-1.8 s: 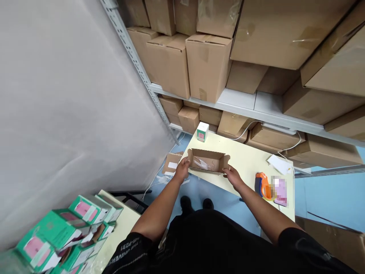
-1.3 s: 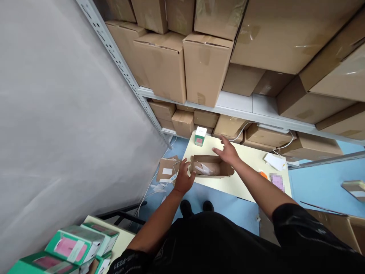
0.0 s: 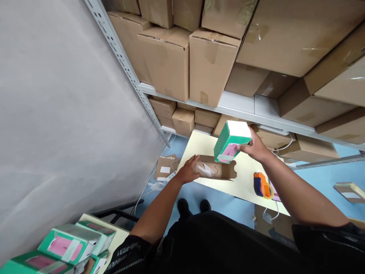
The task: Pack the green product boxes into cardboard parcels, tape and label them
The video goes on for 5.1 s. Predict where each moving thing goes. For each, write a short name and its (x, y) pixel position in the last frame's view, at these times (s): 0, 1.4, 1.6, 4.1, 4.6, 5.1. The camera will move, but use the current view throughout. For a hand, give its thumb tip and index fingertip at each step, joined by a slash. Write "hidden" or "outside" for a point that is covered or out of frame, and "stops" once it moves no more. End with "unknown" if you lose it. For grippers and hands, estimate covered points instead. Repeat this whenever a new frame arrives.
small cardboard parcel box: (212, 168) (216, 163) (217, 164) hidden outside outside
green product box: (232, 142) (209, 167) (210, 167) hidden outside outside
left hand: (197, 175)/(199, 156) (201, 174)/(200, 152) (201, 174)/(200, 152) outside outside outside
right hand: (233, 146)/(233, 129) (203, 175)/(201, 167) (204, 171)/(204, 165) unknown

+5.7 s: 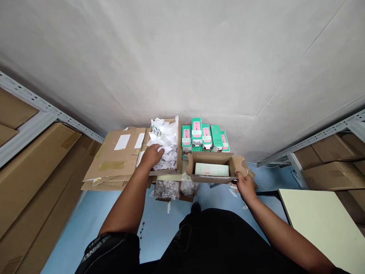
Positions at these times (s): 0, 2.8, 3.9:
small cardboard parcel box: (213, 167) outside outside
green product box: (212, 170) (345, 254) (345, 254)
crumpled white packing paper: (159, 150) (356, 248) (356, 248)
left hand: (163, 149)/(163, 148) (346, 227)/(339, 220) (353, 237)/(350, 234)
right hand: (236, 170)/(232, 173) outside outside

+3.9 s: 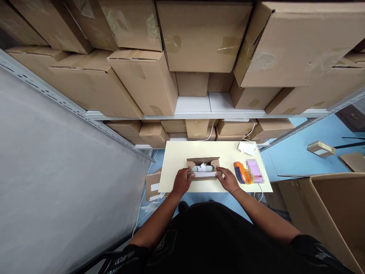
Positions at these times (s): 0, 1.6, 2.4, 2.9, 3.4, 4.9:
orange and blue tape dispenser: (242, 173) (240, 170) (221, 166) (203, 164) (200, 167) (198, 167)
left hand: (193, 174)/(192, 171) (192, 172)/(193, 167) (192, 172)/(194, 168) (191, 174)/(194, 169) (189, 173)/(192, 169) (190, 166)/(189, 169)
right hand: (217, 174)/(216, 168) (240, 177)/(242, 177) (226, 162)/(229, 168) (205, 161)/(212, 166) (202, 163)/(210, 167) (199, 165)/(207, 169)

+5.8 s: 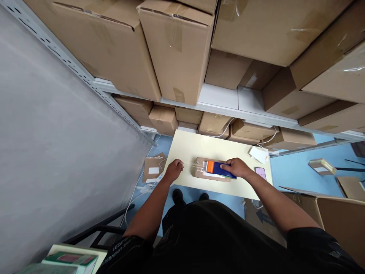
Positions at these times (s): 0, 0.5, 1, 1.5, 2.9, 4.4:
orange and blue tape dispenser: (220, 169) (219, 169) (219, 169) (219, 169) (257, 175) (241, 171)
left hand: (183, 163)/(183, 165) (190, 167)/(191, 169) (193, 168)/(193, 169) (204, 180)/(206, 157) (203, 178)/(206, 156) unknown
right hand: (220, 166)/(227, 172) (220, 167)/(226, 172) (220, 166)/(226, 172) (218, 166)/(226, 171) (257, 172)/(265, 179) (236, 167)/(243, 169)

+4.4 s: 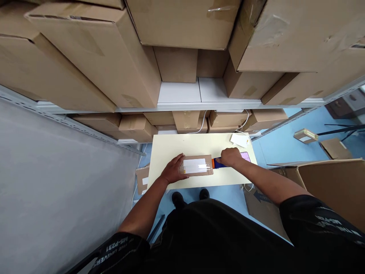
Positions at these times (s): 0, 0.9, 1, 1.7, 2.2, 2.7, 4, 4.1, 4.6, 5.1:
orange and blue tape dispenser: (221, 162) (225, 175) (226, 175) (230, 170) (228, 168) (230, 169) (227, 180) (226, 184) (222, 190) (217, 191)
right hand: (216, 159)/(224, 160) (226, 172)/(233, 180) (228, 172)/(234, 180) (233, 173)/(234, 177) (226, 175)/(228, 172) (210, 171)/(210, 166) (234, 189)/(231, 185) (235, 193)/(231, 189) (234, 198)/(230, 196) (220, 193)/(225, 197)

